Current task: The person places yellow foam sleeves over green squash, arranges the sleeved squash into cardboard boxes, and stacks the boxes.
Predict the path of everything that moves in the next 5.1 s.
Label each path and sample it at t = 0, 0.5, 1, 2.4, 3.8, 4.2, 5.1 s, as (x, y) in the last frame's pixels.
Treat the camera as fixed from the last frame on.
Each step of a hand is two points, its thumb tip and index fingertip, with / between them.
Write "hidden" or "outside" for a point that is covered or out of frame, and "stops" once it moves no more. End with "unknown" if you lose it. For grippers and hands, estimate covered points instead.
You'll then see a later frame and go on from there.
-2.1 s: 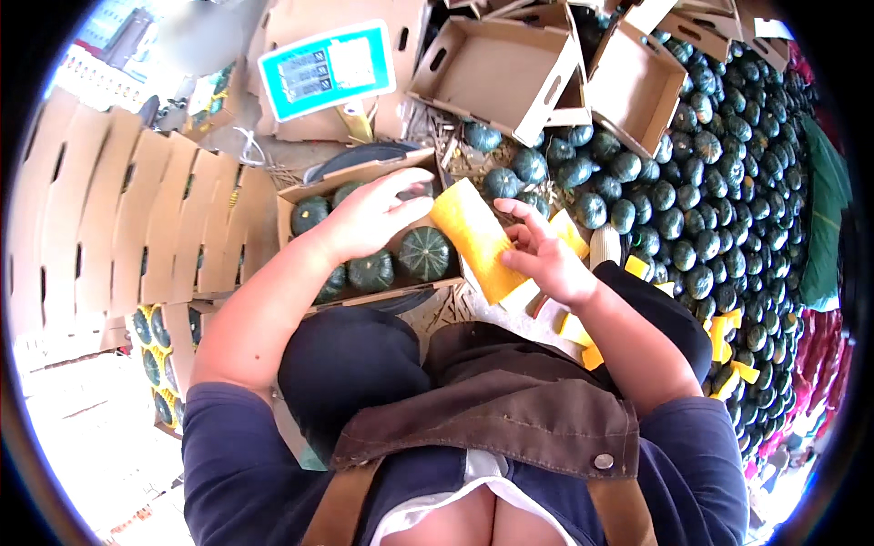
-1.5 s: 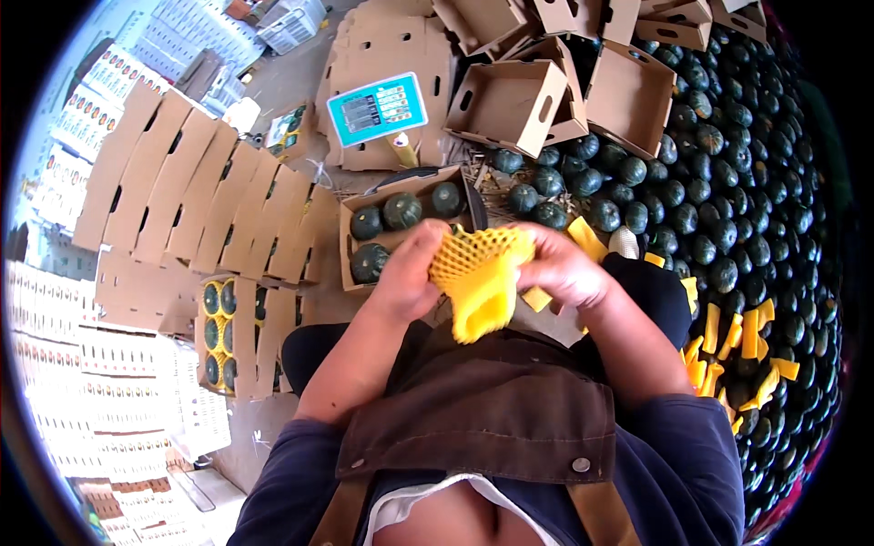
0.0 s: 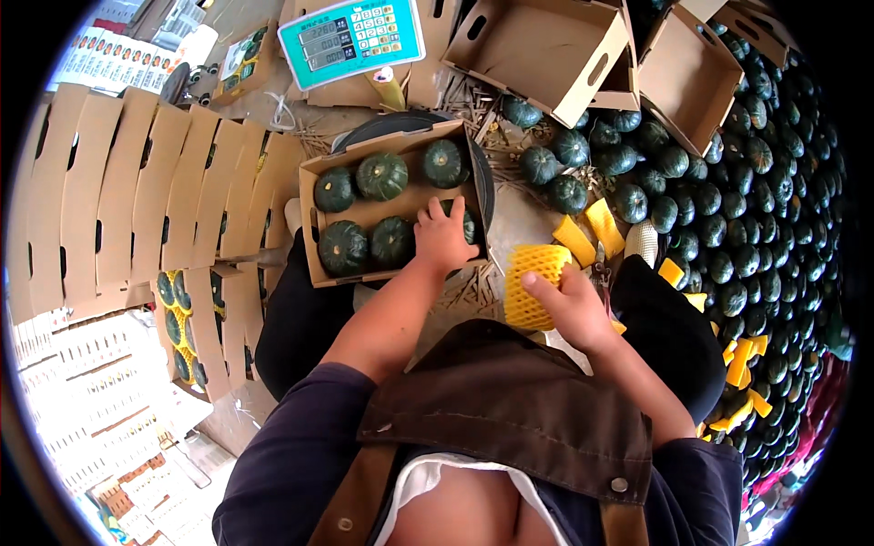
green squash: (455, 225) (460, 252) (514, 289) (495, 284) (456, 215) (448, 228) (445, 232)
yellow foam net sleeve: (535, 285) (527, 286) (570, 336) (496, 280) (457, 217) (450, 229) (444, 230)
yellow foam net sleeve: (574, 242) (574, 242) (574, 242) (574, 242) (574, 242) (568, 232) (484, 377)
left hand: (472, 249)/(452, 198) (364, 259)/(440, 210) (540, 348)/(477, 243) (441, 246)/(461, 221) (444, 197)/(426, 194) (456, 231)/(428, 200) (472, 298)/(471, 293)
right hand: (526, 274)/(522, 274) (529, 269)/(504, 239) (529, 411)/(509, 317) (537, 252)/(530, 221) (467, 235)/(492, 219) (563, 255)/(561, 247) (491, 358)/(478, 309)

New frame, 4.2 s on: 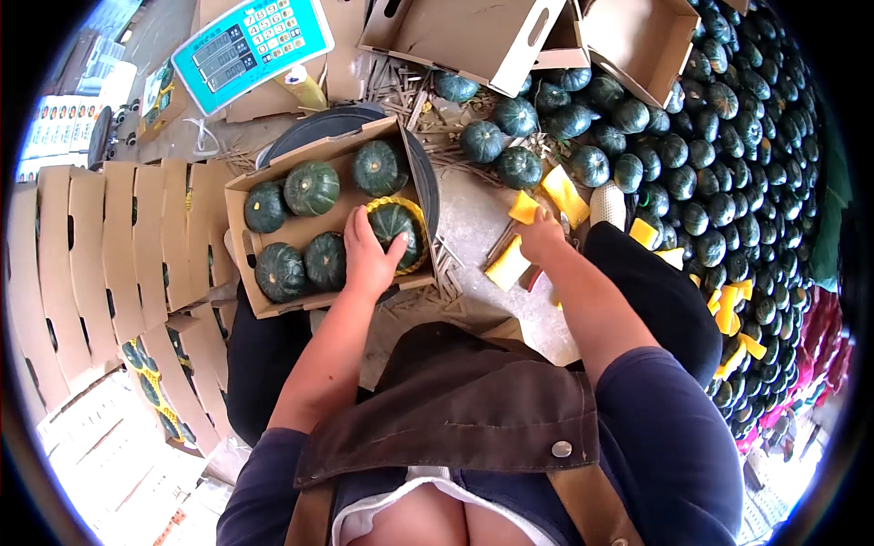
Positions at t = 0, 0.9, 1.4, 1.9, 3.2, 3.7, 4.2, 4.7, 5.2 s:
green squash: (328, 259) (328, 259) (328, 259) (328, 259) (340, 303) (415, 384) (400, 320) (359, 370) (348, 333)
yellow foam net sleeve: (526, 209) (458, 408) (426, 339) (448, 332) (437, 344) (486, 351) (448, 358) (363, 374) (348, 347)
left hand: (403, 235)/(366, 206) (427, 336)/(425, 329) (411, 304)/(386, 293) (397, 315)/(438, 317) (285, 307)/(312, 246) (337, 334)/(421, 306) (406, 334)/(347, 267) (280, 354)/(331, 275) (257, 319)/(315, 249)
right hand: (524, 235)/(521, 225) (463, 393)/(439, 337) (496, 341)/(505, 320) (484, 266)/(445, 274) (471, 346)/(412, 285) (468, 357)/(449, 311) (426, 412)/(412, 336) (429, 405)/(433, 320) (412, 391)/(394, 382)

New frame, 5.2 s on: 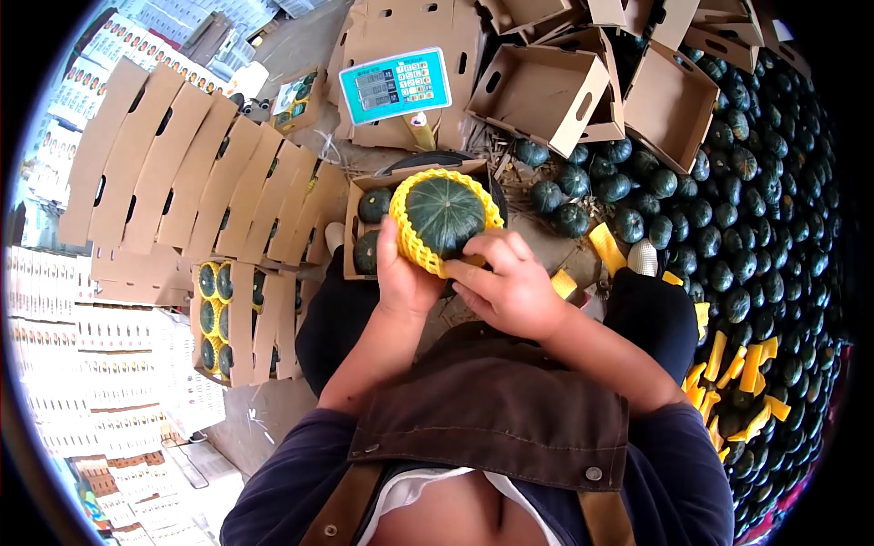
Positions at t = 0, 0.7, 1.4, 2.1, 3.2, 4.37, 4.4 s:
green squash: (444, 218) (469, 236) (472, 250) (412, 243) (423, 248) (444, 240) (444, 240)
yellow foam net sleeve: (441, 225) (470, 235) (466, 248) (405, 239) (420, 245) (444, 239) (444, 239)
yellow foam net sleeve: (606, 248) (606, 248) (606, 248) (606, 248) (606, 248) (535, 245) (529, 251)
open cardboard box of squash: (417, 221) (417, 221) (417, 221) (417, 221) (424, 226) (433, 231) (435, 229)
left hand: (385, 215)/(432, 190) (436, 232)/(440, 201) (458, 242)/(447, 230) (406, 258)/(393, 252) (414, 265)/(405, 267) (356, 259)/(352, 250) (360, 259)/(356, 248)
right hand: (465, 290)/(458, 265) (510, 224)/(506, 192) (491, 232)/(506, 223) (422, 235)/(438, 221) (433, 252)/(443, 231) (547, 232)/(551, 227) (532, 234)/(537, 231)

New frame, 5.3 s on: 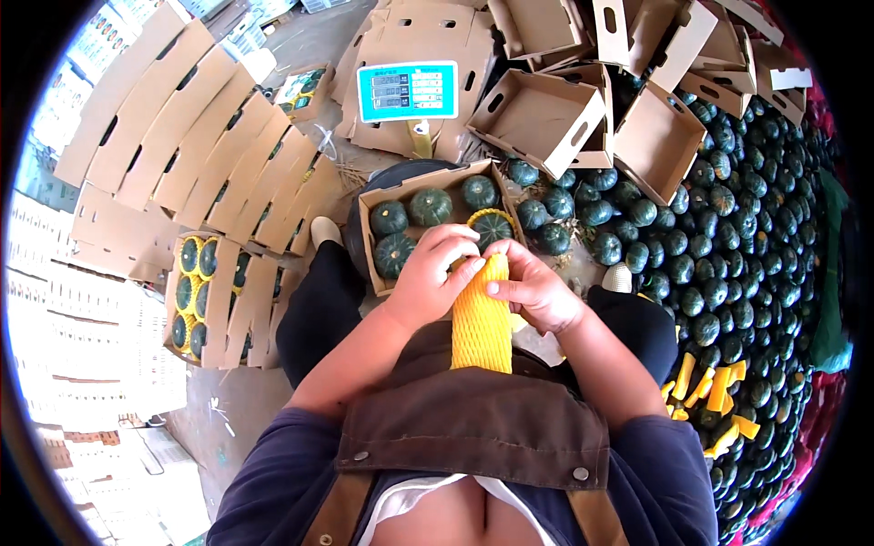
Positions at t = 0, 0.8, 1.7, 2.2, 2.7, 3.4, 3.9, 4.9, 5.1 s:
green squash: (396, 255) (396, 255) (395, 260) (389, 241) (439, 242) (466, 244) (430, 216) (457, 228) (400, 226)
yellow foam net sleeve: (482, 314) (467, 267) (473, 268) (471, 272) (502, 236) (476, 237) (428, 222) (456, 227) (397, 225)
left hand: (477, 262)/(473, 252) (426, 265)/(425, 250) (414, 278)/(399, 237) (385, 242)/(392, 221) (414, 225)/(418, 209) (447, 250)/(437, 212) (369, 214)/(419, 183) (384, 265)/(367, 255) (381, 283)/(376, 274)
right hand: (490, 283)/(485, 260) (509, 254)/(511, 237) (489, 271)/(471, 276) (474, 280)/(466, 275) (488, 263)/(481, 219) (476, 279)/(498, 224) (457, 312)/(450, 265) (464, 226)/(480, 202) (412, 232)/(406, 198)

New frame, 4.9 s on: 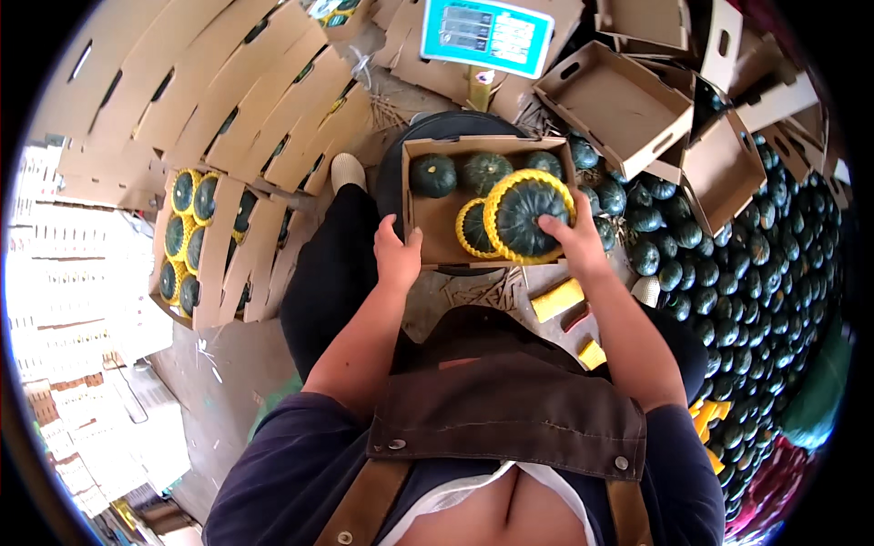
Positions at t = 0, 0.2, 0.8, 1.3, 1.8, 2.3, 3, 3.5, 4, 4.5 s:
green squash: (529, 217) (458, 195) (429, 226) (427, 230) (435, 223) stops
yellow foam net sleeve: (529, 217) (456, 194) (425, 226) (427, 230) (434, 223) stops
yellow foam net sleeve: (557, 299) (557, 299) hidden hidden hidden (536, 334) (576, 308) (563, 278) (606, 271) (569, 312)
left hand: (425, 232)/(405, 215) (413, 247)/(408, 234) (397, 253)/(397, 246) (394, 246)/(390, 231) (380, 232)/(379, 218) (484, 265)/(482, 242) (544, 311)/(552, 277) (574, 265)/(581, 237) (569, 253)/(570, 243) (548, 177)/(544, 167)
right hand: (539, 218)/(557, 191) (471, 207)/(469, 162) (445, 230)/(423, 203) (437, 235)/(430, 201) (523, 280)/(518, 282) (533, 331)/(524, 323) (624, 317)/(636, 307) (604, 281)/(588, 282) (633, 281)/(599, 263) (593, 355)/(557, 320)

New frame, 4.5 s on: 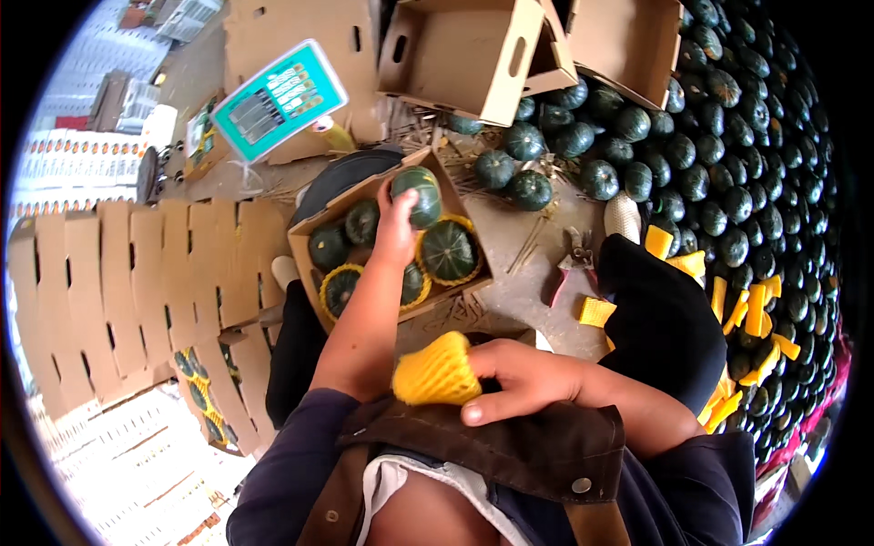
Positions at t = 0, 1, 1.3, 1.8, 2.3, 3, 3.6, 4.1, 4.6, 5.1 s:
green squash: (417, 197) (431, 335) (406, 316) (441, 337) (391, 298) (452, 300) (444, 262) (407, 182) (412, 190) (412, 190)
yellow foam net sleeve: (437, 371) (501, 272) (462, 382) (438, 341) (391, 317) (449, 299) (438, 264) (404, 183) (412, 190) (412, 190)
left hand: (408, 194)/(409, 178) (381, 332)/(413, 265) (419, 351)/(372, 266) (409, 368)/(404, 266) (316, 309)/(372, 251) (403, 295)/(417, 250) (401, 255)/(430, 236) (453, 236)/(433, 224) (437, 238)/(415, 224) (425, 288)/(416, 268)
right hand: (464, 420)/(432, 381) (476, 314)/(477, 243) (467, 439)/(436, 380) (446, 369)/(459, 262) (469, 343)/(462, 274) (495, 246)/(475, 227) (443, 295)/(436, 218) (419, 207)/(388, 170) (464, 174)/(454, 147) (597, 330)/(597, 329)

